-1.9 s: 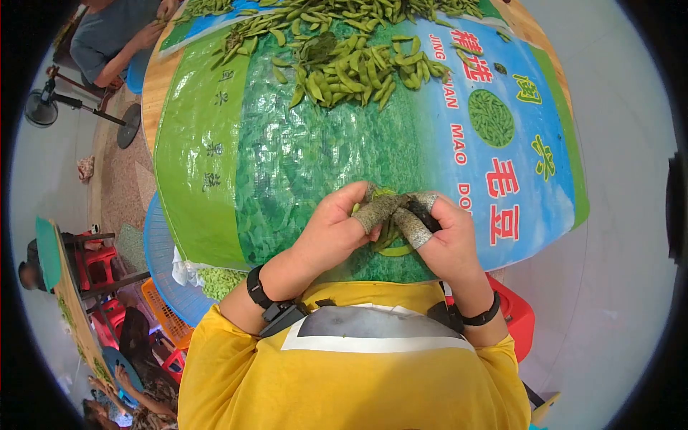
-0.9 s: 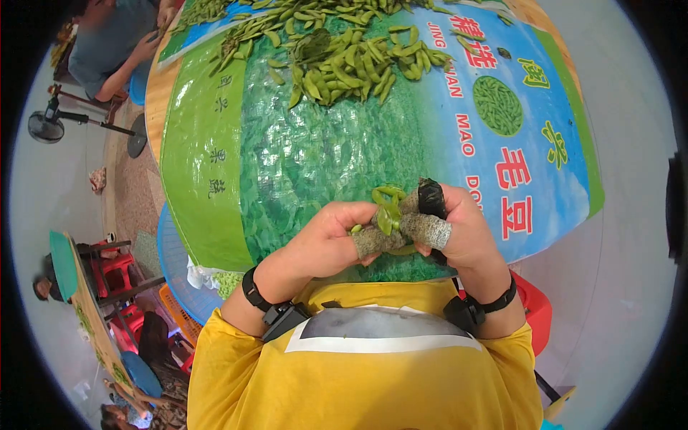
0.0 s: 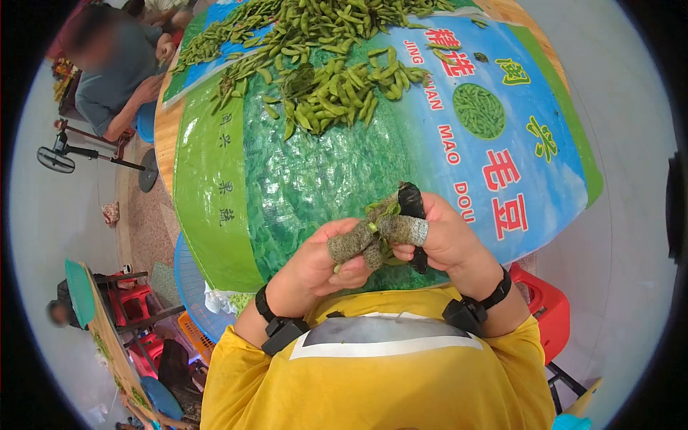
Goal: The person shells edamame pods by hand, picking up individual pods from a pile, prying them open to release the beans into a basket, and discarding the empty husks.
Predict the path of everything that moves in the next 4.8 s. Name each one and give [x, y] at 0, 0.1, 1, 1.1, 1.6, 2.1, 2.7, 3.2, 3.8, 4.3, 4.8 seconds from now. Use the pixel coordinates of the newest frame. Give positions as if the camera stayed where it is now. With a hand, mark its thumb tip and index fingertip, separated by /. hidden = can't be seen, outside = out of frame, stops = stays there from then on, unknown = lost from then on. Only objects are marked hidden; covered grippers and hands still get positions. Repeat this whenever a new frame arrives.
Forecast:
small black-handled knife: [412, 210] [411, 210] [406, 217] [406, 217] [405, 209] [335, 296] [351, 255] [330, 280] [451, 257] [480, 282] [460, 235]
green edamame pod: [376, 218] [382, 212] [381, 203] [380, 204] [379, 200] hidden hidden hidden hidden hidden hidden
handful of shelled beans: [338, 267] [336, 260] [338, 258] [339, 258] [340, 258] [264, 242] [286, 270] [313, 294] hidden hidden hidden
bunch of empty husks: [391, 256] [391, 256] [391, 256] [391, 256] [391, 256] [391, 256] [391, 256] [391, 256] [456, 291] [460, 312] hidden
left hand: [359, 235]/[366, 244] [353, 224]/[364, 239] [363, 215]/[373, 228] [362, 215]/[372, 230] [360, 215]/[373, 230] [250, 211]/[279, 220] [285, 241]/[299, 241] [306, 248]/[327, 258] [221, 306]/[226, 301] [215, 309]/[214, 312] [324, 100]/[304, 84]
right hand: [388, 218]/[376, 217] [386, 222]/[373, 218] [376, 233]/[381, 222] [375, 231]/[378, 220] [376, 224]/[377, 214] [342, 293]/[343, 283] [355, 262]/[346, 248] [332, 289]/[326, 277] [451, 268]/[449, 248] [476, 289]/[475, 273] [449, 245]/[442, 227]

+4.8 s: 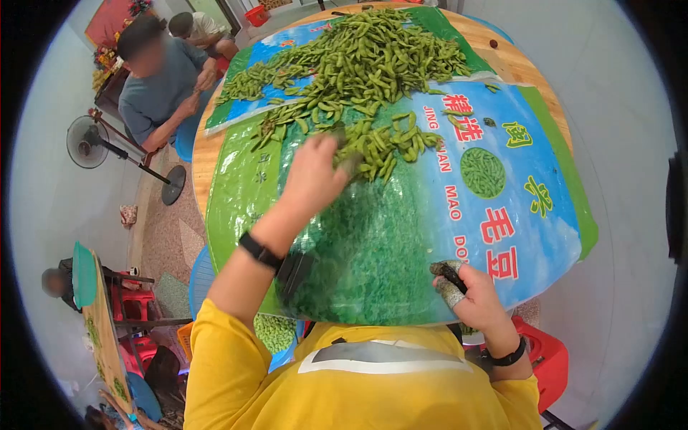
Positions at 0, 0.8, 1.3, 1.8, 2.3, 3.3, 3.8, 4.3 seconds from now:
small black-handled knife: [453, 278] [463, 258] [451, 188] [408, 220] [372, 229] [391, 289] [415, 269] [418, 245]
green edamame pod: hidden hidden hidden [377, 214] [354, 217] [366, 256] [390, 241] [395, 251]
small pile of edamame pods: [376, 146] [399, 205] [391, 202] stops
clump of dark green leaves: [335, 134] [321, 163] [313, 181] stops
left hand: [352, 158]/[337, 143] [367, 183]/[367, 167] [362, 198]/[364, 191] [367, 238]/[377, 233] [334, 243]/[339, 245] [358, 268]/[353, 270] [376, 252]/[377, 251] [395, 255]/[393, 263]
right hand: [443, 286]/[439, 271] [457, 270]/[449, 258] [443, 200]/[449, 191] [390, 231]/[395, 218] [360, 237]/[363, 236] [375, 269]/[365, 256] [406, 262]/[390, 250] [402, 252]/[404, 253]

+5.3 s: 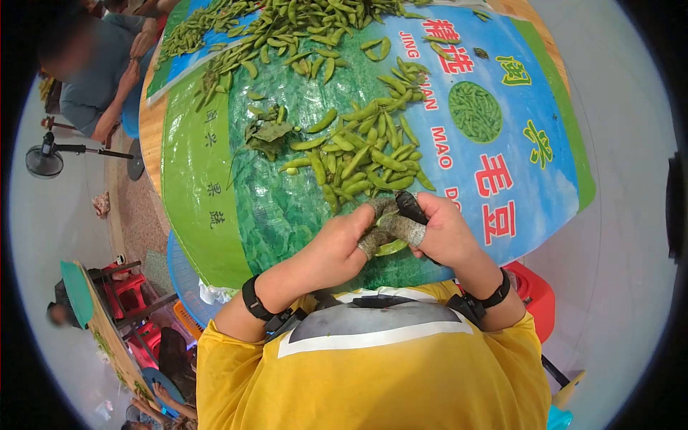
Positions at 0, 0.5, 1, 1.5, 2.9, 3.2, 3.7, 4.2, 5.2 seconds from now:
small black-handled knife: [411, 211] [448, 212] [422, 210] [437, 210] [405, 218] [407, 221] [389, 170] [409, 173] [416, 194]
green edamame pod: [389, 243] [410, 233] [364, 282] stops
green edamame pod: hidden hidden hidden hidden [382, 203] [375, 188] [374, 178] [379, 168] [384, 203]
left hand: [371, 240]/[383, 221] [383, 230]/[391, 230] [375, 215]/[381, 225] [385, 250]/[390, 257] [361, 228]/[371, 219] [358, 206]/[367, 215] [361, 169]/[365, 188] [360, 194]/[381, 187] [343, 169]/[356, 161]
right hand: [390, 223]/[388, 218] [420, 219]/[427, 208] [397, 220]/[399, 217] [420, 222]/[417, 223] [396, 236]/[387, 206] [392, 202]/[367, 192] [383, 186]/[365, 168] [384, 183]/[395, 167] [393, 213]/[395, 203]

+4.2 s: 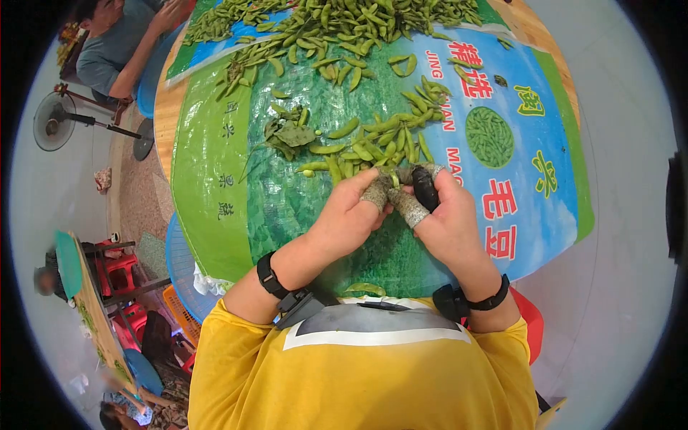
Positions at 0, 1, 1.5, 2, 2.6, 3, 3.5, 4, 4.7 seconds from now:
small black-handled knife: [425, 189] [431, 209] [413, 175] [438, 198] [423, 211] [438, 242] [439, 245] [436, 244] [431, 219]
green edamame pod: [394, 181] [397, 215] [390, 269] stops
green edamame pod: hidden hidden hidden [404, 206] [397, 188] [401, 203] [399, 207] [403, 201] [404, 208]
left hand: [377, 203]/[397, 199] [363, 178]/[376, 172] [370, 200]/[381, 201] [393, 215]/[400, 225] [391, 215]/[392, 219] [390, 222]/[390, 224] [397, 223]/[397, 219] [389, 222]/[385, 215] [404, 216]/[404, 225]
right hand: [400, 196]/[412, 182] [408, 225]/[410, 216] [405, 183]/[408, 163] [412, 200]/[406, 189] [417, 229]/[405, 196] [421, 217]/[397, 201] [418, 216]/[401, 211] [421, 225]/[404, 214] [411, 208]/[408, 209]

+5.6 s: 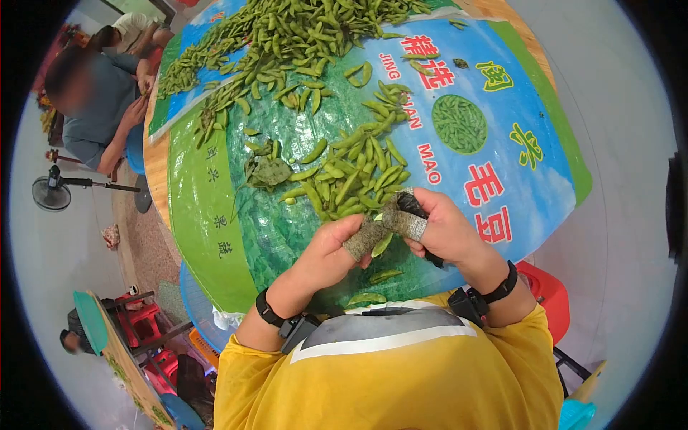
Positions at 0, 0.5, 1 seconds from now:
green edamame pod: [382, 236] [385, 245] [385, 257]
right hand: [390, 222]/[387, 217] [391, 217]/[391, 223] [390, 229]/[395, 233]

